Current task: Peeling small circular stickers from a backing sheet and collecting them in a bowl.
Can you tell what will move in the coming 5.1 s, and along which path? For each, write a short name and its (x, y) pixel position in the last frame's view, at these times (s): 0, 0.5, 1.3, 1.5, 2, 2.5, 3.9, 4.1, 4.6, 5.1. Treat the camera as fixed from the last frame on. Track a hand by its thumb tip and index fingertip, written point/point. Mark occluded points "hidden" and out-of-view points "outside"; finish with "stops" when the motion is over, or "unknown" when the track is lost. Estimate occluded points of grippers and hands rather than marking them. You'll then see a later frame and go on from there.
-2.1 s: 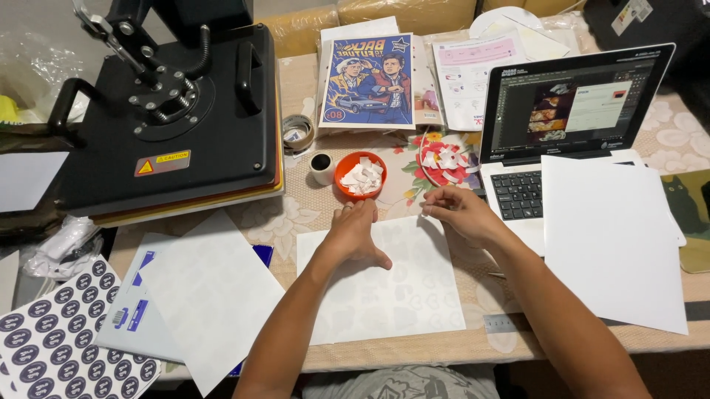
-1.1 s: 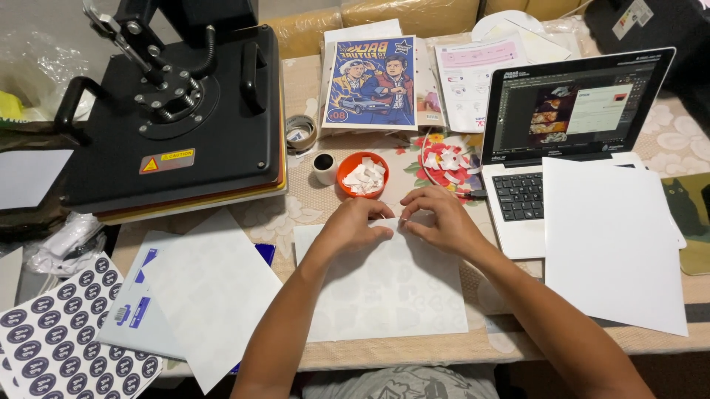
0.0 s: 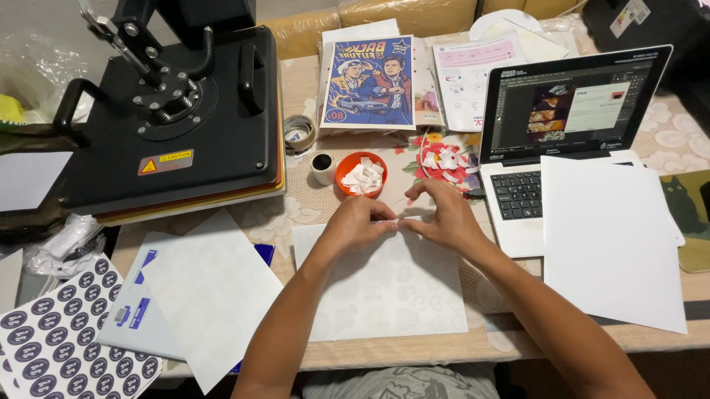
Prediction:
white sheet with faint heart and round shapes: (380, 279) (380, 278) (381, 278) (380, 277) (384, 276) (385, 275) (363, 258) (355, 252) (358, 250) (348, 236)
left hand: (396, 230)/(396, 220) (395, 225)/(396, 218) (400, 228)/(402, 221) (398, 226)/(401, 220) (387, 225)/(392, 214) (350, 233)/(353, 219) (319, 226)/(319, 215) (307, 223)/(309, 211) (304, 226)/(309, 213) (289, 225)/(291, 209)
right hand: (406, 224)/(411, 199) (406, 217)/(402, 214) (407, 225)/(410, 227) (407, 226)/(410, 223) (404, 230)/(409, 223) (406, 228)/(415, 222) (431, 221)/(429, 210) (431, 245)/(428, 225) (418, 215)/(422, 220) (421, 230)/(423, 223)

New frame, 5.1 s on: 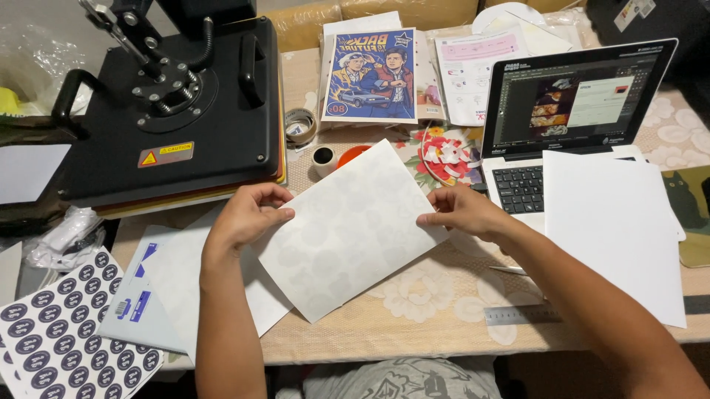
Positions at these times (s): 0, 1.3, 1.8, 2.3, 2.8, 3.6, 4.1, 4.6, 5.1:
white sheet with faint heart and round shapes: (349, 229) (396, 206) (391, 197) (389, 182) (388, 183) (397, 181) (395, 182) (394, 178) (386, 172)
left hand: (290, 218)/(292, 202) (339, 190)/(337, 183) (335, 201)/(330, 195) (353, 193)/(347, 187) (348, 172)/(339, 159) (362, 169)/(353, 157) (360, 169)/(352, 155) (358, 169)/(349, 155) (351, 168)/(342, 155)
right hand: (422, 224)/(424, 217) (462, 198)/(471, 136) (437, 214)/(451, 190) (433, 221)/(449, 193) (446, 192)/(445, 180) (460, 139)/(458, 144) (443, 162)/(448, 154) (452, 185)/(447, 166) (439, 210)/(438, 190)

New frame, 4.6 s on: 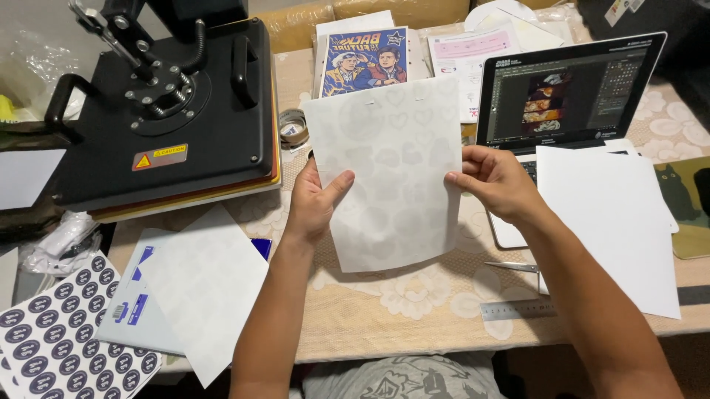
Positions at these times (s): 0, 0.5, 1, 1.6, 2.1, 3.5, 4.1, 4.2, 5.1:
white sheet with faint heart and round shapes: (388, 175) (380, 169) (369, 156) (324, 205) (357, 167) (362, 71) stops
left hand: (352, 166)/(343, 153) (345, 166)/(336, 153) (329, 177)/(328, 168) (285, 241)/(276, 234) (310, 174)/(299, 147) (337, 93)/(336, 86) (291, 228)/(288, 185) (253, 281)/(251, 236) (186, 309)/(157, 311)
right hand: (446, 181)/(441, 163) (434, 206)/(433, 187) (432, 218)/(434, 203) (417, 263)/(407, 242) (426, 210)/(428, 170) (396, 87)/(407, 77) (393, 205)/(390, 199) (397, 277)/(395, 276) (260, 276)/(263, 272)

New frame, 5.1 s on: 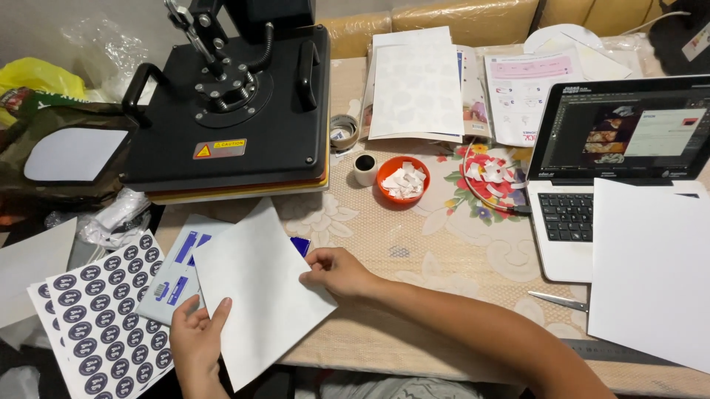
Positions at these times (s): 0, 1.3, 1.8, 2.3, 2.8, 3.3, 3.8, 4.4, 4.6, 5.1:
colorful sticker sheet with white back: (262, 290) (440, 280) (411, 251) (404, 263) (410, 264) (412, 262) (408, 260) (381, 324) (386, 325) (422, 302)
blank glossy white sheet: (655, 272) (655, 272) (655, 272) (670, 276) (674, 278) (673, 219) (541, 229) (414, 240) (410, 240) (420, 212)
left hand: (227, 300)/(198, 298) (400, 222)/(444, 203) (362, 208)/(409, 193) (349, 210)/(395, 194) (349, 212)/(400, 196) (365, 214)/(394, 209) (371, 235)/(374, 222) (352, 230)/(364, 228) (354, 226)/(366, 222) (372, 220)/(374, 205)
right hand: (301, 278)/(304, 274) (459, 343)/(459, 282) (697, 292)/outside (705, 291)/outside outside outside (601, 249)/(581, 231) (382, 283)/(386, 250) (401, 281)/(405, 251) (469, 203)/(490, 181)

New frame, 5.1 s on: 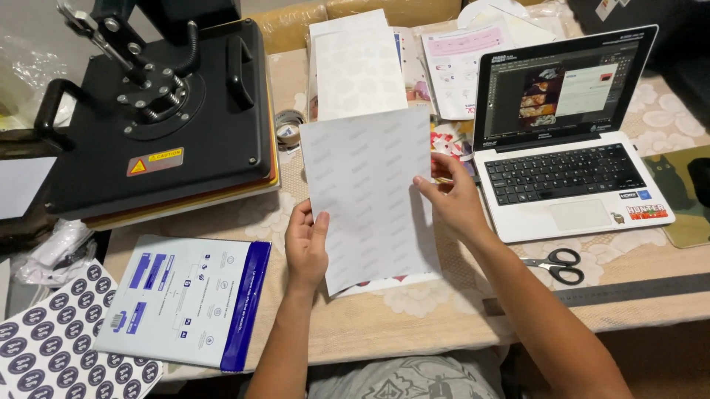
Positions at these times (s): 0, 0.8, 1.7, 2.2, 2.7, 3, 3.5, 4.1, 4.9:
colorful sticker sheet with white back: (383, 284) hidden (373, 164) (388, 181) (389, 179) (390, 195) (398, 213) (395, 214) (383, 201)
blank glossy white sheet: (371, 197) (386, 170) (374, 164) (388, 182) (390, 179) (391, 195) hidden hidden hidden
left hand: (321, 212)/(322, 196) (330, 205)/(329, 194) (368, 215)/(360, 199) (359, 210)/(355, 193) (365, 209)/(362, 199) (361, 212)/(356, 208) (377, 212)/(374, 212) (352, 175)/(345, 163) (329, 145)/(318, 129)
right hand: (414, 181)/(431, 157) (425, 174)/(435, 151) (377, 266)/(377, 229) (426, 193)/(440, 170) (441, 188)/(454, 168) (457, 177)/(473, 158) (433, 148)/(446, 119) (430, 149)/(440, 122) (433, 239)/(442, 216)

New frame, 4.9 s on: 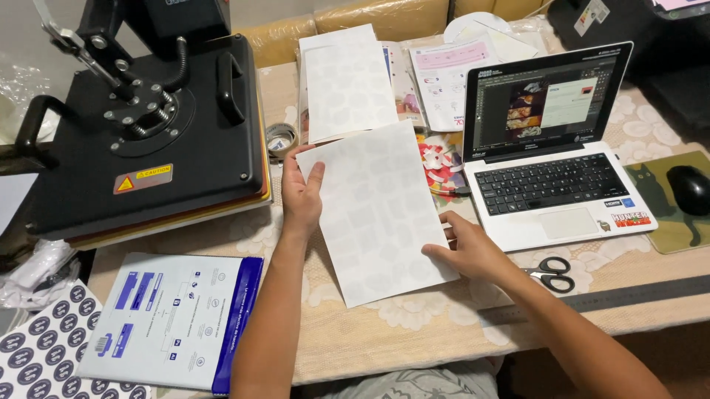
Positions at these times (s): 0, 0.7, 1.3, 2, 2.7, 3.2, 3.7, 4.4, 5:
colorful sticker sheet with white back: (377, 213) (390, 281) stops
left hand: (323, 158)/(312, 143) (328, 209)/(330, 204) (330, 214)/(328, 201) (329, 218)/(326, 203) (330, 218)/(338, 210) stops
right hand: (428, 250)/(435, 227) (437, 321)/(435, 291) (436, 316)/(448, 287) (429, 167)/(419, 161) (429, 167)/(420, 159) (442, 165)/(431, 156) (373, 178)/(373, 176) (363, 177)/(361, 178) (360, 168)/(356, 164)

